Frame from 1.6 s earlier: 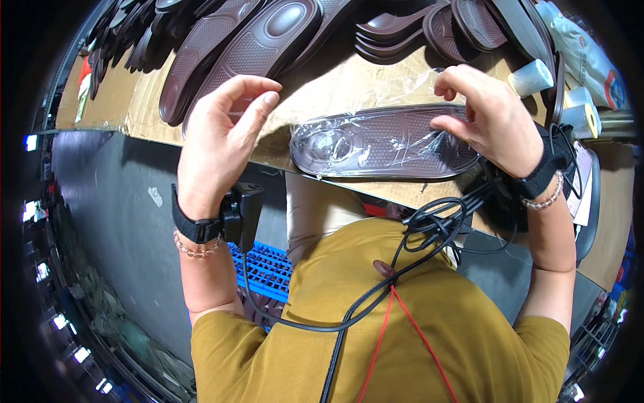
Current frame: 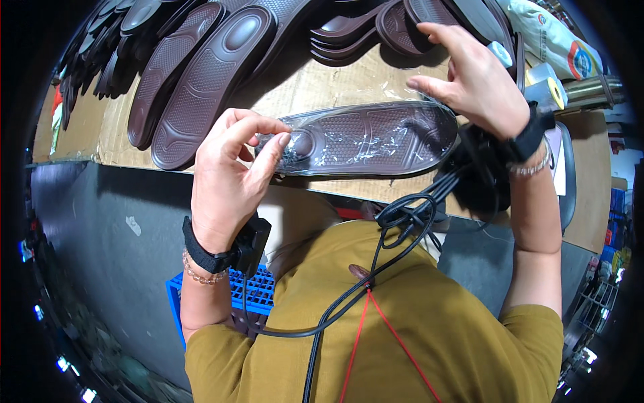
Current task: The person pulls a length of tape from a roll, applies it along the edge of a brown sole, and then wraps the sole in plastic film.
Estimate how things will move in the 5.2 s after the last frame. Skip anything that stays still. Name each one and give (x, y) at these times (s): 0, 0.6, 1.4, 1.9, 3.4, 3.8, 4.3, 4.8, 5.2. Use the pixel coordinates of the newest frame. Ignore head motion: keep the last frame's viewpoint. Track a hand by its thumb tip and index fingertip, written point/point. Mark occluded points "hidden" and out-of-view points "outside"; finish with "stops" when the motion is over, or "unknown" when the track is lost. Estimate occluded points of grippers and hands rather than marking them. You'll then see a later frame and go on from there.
brown shoe sole: (364, 139) (364, 139) (357, 143) (357, 145) (347, 114) (352, 112) (343, 106) (343, 115) (344, 115)
clear plastic film: (362, 131) (362, 135) (357, 143) (357, 145) (346, 108) (351, 106) (342, 101) (342, 109) (343, 109)
left hand: (283, 139)/(282, 129) (270, 153)/(272, 141) (256, 201)/(283, 158) (257, 186)/(292, 150) (270, 109)/(268, 102) (262, 107)/(266, 105) (250, 109)/(252, 99) (262, 115)/(260, 115) (261, 113)/(259, 118)
right hand: (413, 75)/(417, 33) (457, 118)/(459, 110) (445, 158)/(439, 133) (423, 177)/(430, 139) (438, 129)/(443, 116) (437, 127)/(444, 113) (432, 119)/(438, 102) (435, 128)/(437, 110) (434, 128)/(436, 108)

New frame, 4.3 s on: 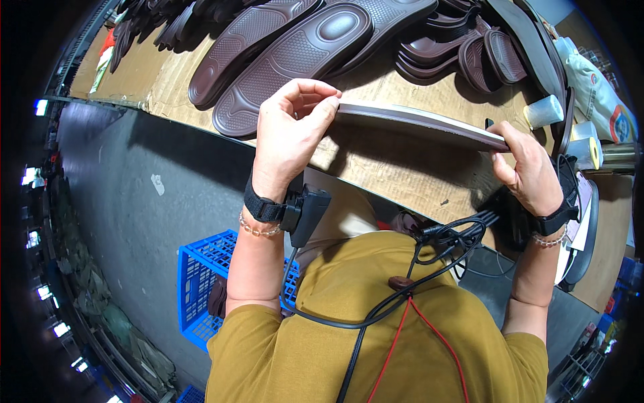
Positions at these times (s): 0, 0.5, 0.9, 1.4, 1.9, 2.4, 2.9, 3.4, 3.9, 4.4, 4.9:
brown shoe sole: (421, 123) (419, 130) (419, 131) (418, 129) (416, 140) (414, 139) (433, 143) (400, 137) (397, 143) (395, 139) (393, 123)
clear plastic film: (421, 118) (419, 126) (419, 126) (418, 124) (416, 136) (414, 136) (433, 139) (401, 137) (397, 143) (395, 141) (395, 118)
left hand: (334, 100)/(336, 91) (345, 110)/(341, 109) (343, 107)/(338, 111) (354, 131)/(342, 105) (362, 164)/(362, 139) (364, 166)/(365, 141) (397, 173)/(421, 132) (338, 175)/(362, 161) (351, 194)/(361, 133) (328, 182)/(353, 131) (328, 143)/(324, 119)
right hand: (492, 155)/(498, 141) (491, 163)/(496, 147) (491, 163)/(496, 145) (488, 156)/(488, 122) (486, 145)/(482, 119) (485, 144)/(482, 117) (461, 156)/(455, 119) (448, 180)/(443, 154) (429, 192)/(451, 126) (431, 175)/(419, 131) (459, 142)/(463, 123)

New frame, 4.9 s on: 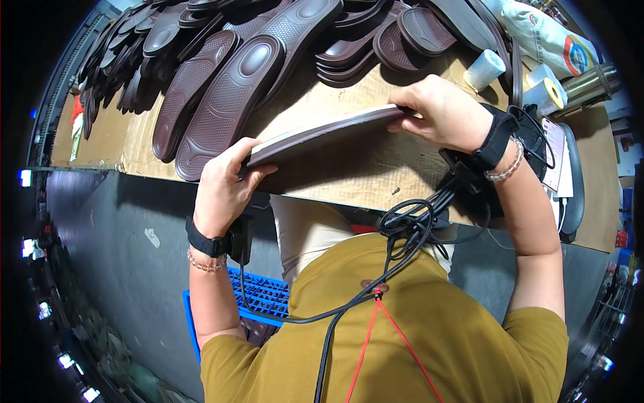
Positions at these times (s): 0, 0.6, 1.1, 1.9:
brown shoe sole: (324, 132) (298, 148) (335, 134) (283, 109)
clear plastic film: (324, 127) (296, 145) (334, 129) (286, 107)
left hand: (272, 167)/(263, 147) (282, 170)/(277, 146) (282, 166)/(271, 150) (241, 163)/(257, 157)
right hand: (394, 129)/(393, 109) (316, 156)/(308, 131) (415, 132)/(411, 117) (431, 94)/(404, 50)

